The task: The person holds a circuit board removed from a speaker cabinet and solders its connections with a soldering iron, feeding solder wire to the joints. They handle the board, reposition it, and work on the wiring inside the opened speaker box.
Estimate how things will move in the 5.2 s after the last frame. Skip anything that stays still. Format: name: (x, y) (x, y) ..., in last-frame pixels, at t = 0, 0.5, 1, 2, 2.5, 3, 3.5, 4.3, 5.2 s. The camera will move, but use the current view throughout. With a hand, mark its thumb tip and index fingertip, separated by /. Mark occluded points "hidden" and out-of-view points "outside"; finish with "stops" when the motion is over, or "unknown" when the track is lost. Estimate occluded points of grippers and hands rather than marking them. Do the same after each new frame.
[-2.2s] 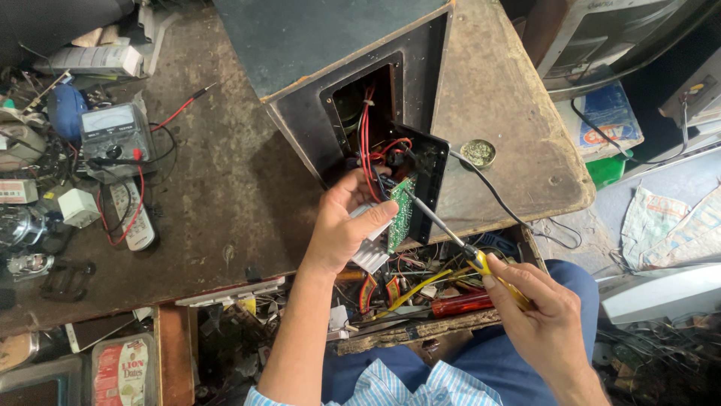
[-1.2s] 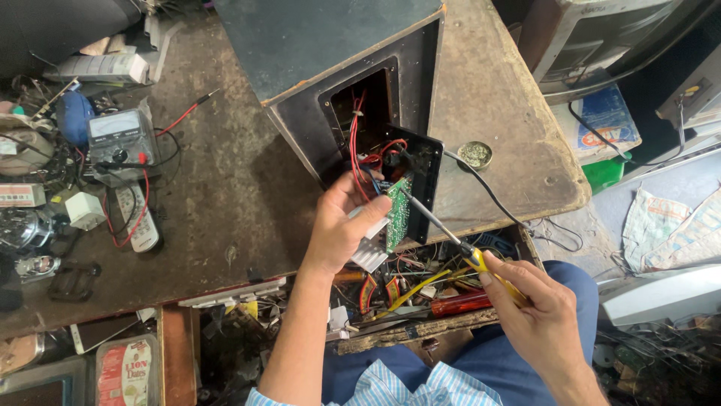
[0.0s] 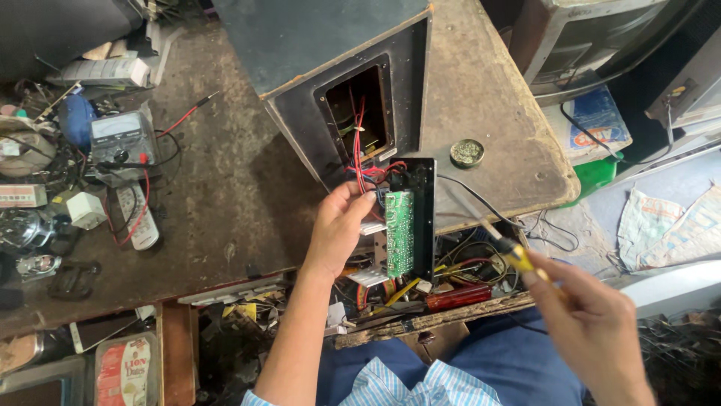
yellow-handled soldering iron: (519, 258) (526, 260) (535, 267) (544, 268) (582, 250) (557, 216) (533, 183) (539, 265) (464, 338)
green circuit board with black panel and heat sink: (399, 230) (402, 232) (407, 234) (407, 234) (407, 234) (407, 234) (407, 234) (406, 235) (382, 247)
small black capacitor: hidden hidden (354, 227) (404, 185) (286, 225) stops
left hand: (372, 196)/(378, 192) (367, 197)/(378, 182) (349, 217)/(354, 201) (415, 193)/(406, 177) (300, 221)/(289, 207) (258, 231)/(234, 219) (261, 229)/(237, 219) (405, 223)/(370, 195) (338, 238)/(368, 204)
right hand: (531, 282)/(533, 252) (542, 279)/(544, 252) (550, 284)/(550, 261) (558, 286)/(563, 263) (603, 277)/(591, 257) (610, 248)/(591, 234) (547, 196)/(544, 181) (556, 284)/(560, 265) (482, 374)/(482, 336)

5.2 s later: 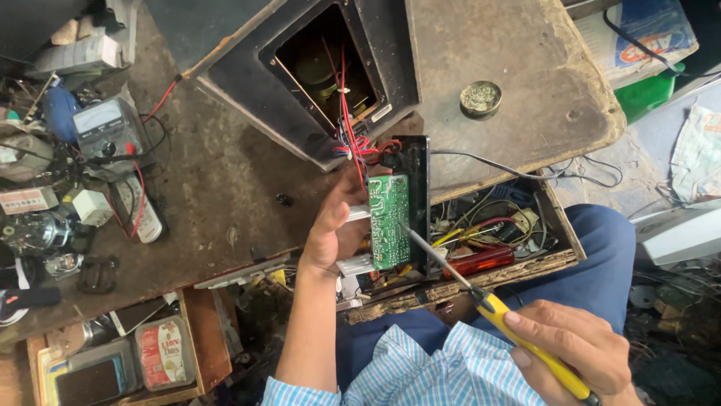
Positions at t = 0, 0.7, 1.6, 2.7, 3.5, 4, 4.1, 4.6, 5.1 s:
yellow-handled soldering iron: (492, 307) (519, 278) (493, 269) (462, 266) (460, 266) (461, 266) (459, 267) stops
green circuit board with black panel and heat sink: (390, 219) (426, 188) (391, 221) (374, 224) stops
left hand: (342, 209)/(376, 165) (361, 210)/(404, 150) (349, 201)/(384, 160) (322, 184)/(382, 191) (321, 182)/(380, 189) stops
right hand: (514, 343)/(512, 306) (542, 304)/(541, 277) (520, 291)/(522, 267) (479, 289)/(482, 270) (475, 287)/(477, 268) (476, 288)/(477, 268) (475, 289)/(475, 268) (478, 293)/(472, 272) (468, 296)/(461, 278)

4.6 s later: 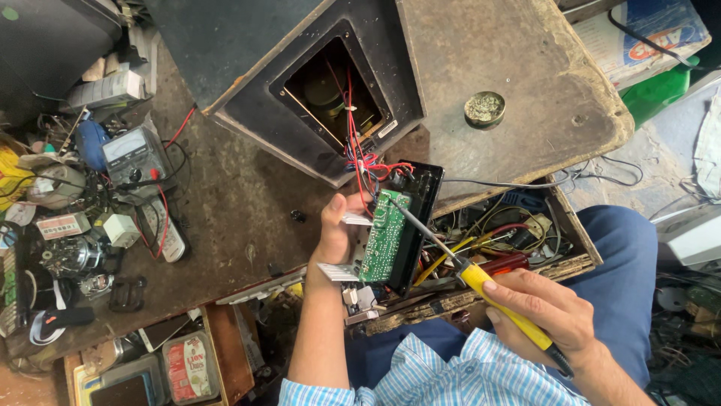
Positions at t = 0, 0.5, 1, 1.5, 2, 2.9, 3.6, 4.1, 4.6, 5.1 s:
yellow-handled soldering iron: (474, 277) (468, 279) (468, 277) (479, 264) (583, 204) (512, 265) (477, 265) stops
left hand: (334, 195)/(390, 201) (335, 192)/(393, 198) (337, 189)/(393, 195) (339, 190)/(394, 196) (341, 190)/(396, 191) (330, 176)/(397, 189) stops
right hand: (494, 302)/(487, 281) (483, 306)/(475, 288) (483, 303)/(474, 288) (498, 293)/(492, 276) (602, 218)/(602, 203) (538, 277)/(545, 261) (495, 287)/(496, 268) stops

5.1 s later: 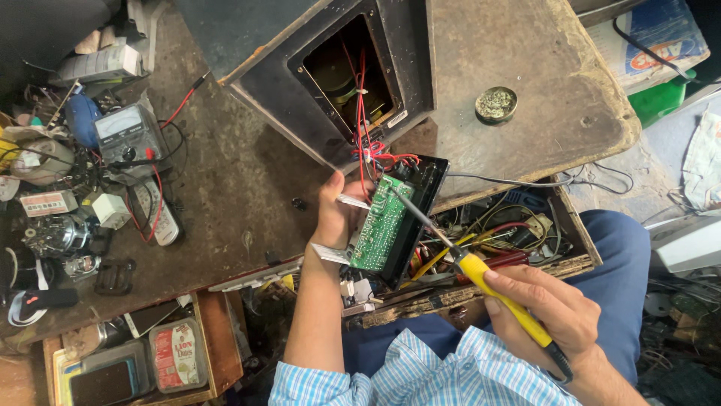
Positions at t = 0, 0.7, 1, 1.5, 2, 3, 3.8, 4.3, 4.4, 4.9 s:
yellow-handled soldering iron: (473, 267) (495, 275) (478, 274) (475, 273) (471, 277) (478, 267) (607, 195) (561, 138) (568, 138) (464, 293)
left hand: (331, 170)/(392, 190) (335, 193)/(394, 191) (326, 195)/(387, 193) (325, 197)/(386, 194) (328, 203)/(388, 191) (327, 202)/(384, 184) (332, 199)/(387, 187) (331, 204)/(388, 189) (330, 206)/(388, 189) (321, 211)/(373, 192)
right hand: (490, 286)/(490, 270) (519, 297)/(522, 277) (501, 296)/(503, 275) (497, 294)/(499, 273) (492, 303)/(489, 282) (506, 291)/(502, 270) (621, 215)/(628, 196) (583, 155)/(586, 140) (586, 172)/(593, 155) (489, 319)/(492, 302)

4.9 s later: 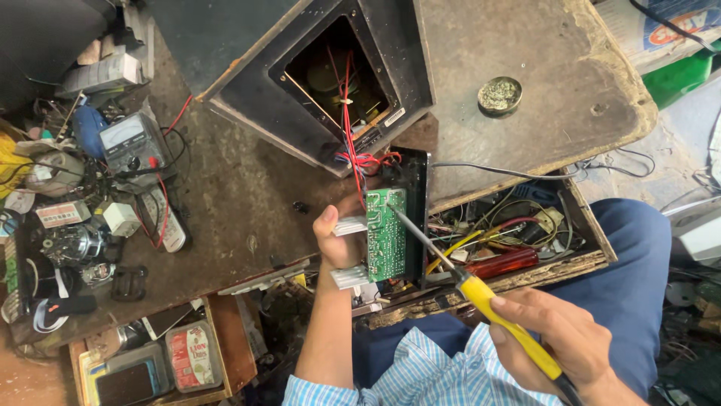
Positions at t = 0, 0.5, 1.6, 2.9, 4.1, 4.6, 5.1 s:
yellow-handled soldering iron: (474, 290) (471, 280) (472, 279) (470, 281) (584, 129) (534, 273) (474, 281)
right hand: (501, 316)/(503, 299) (493, 307)/(495, 289) (494, 307)/(496, 288) (490, 305)/(490, 287) (619, 143)/(616, 134) (550, 283)/(561, 266) (492, 301)/(496, 289)

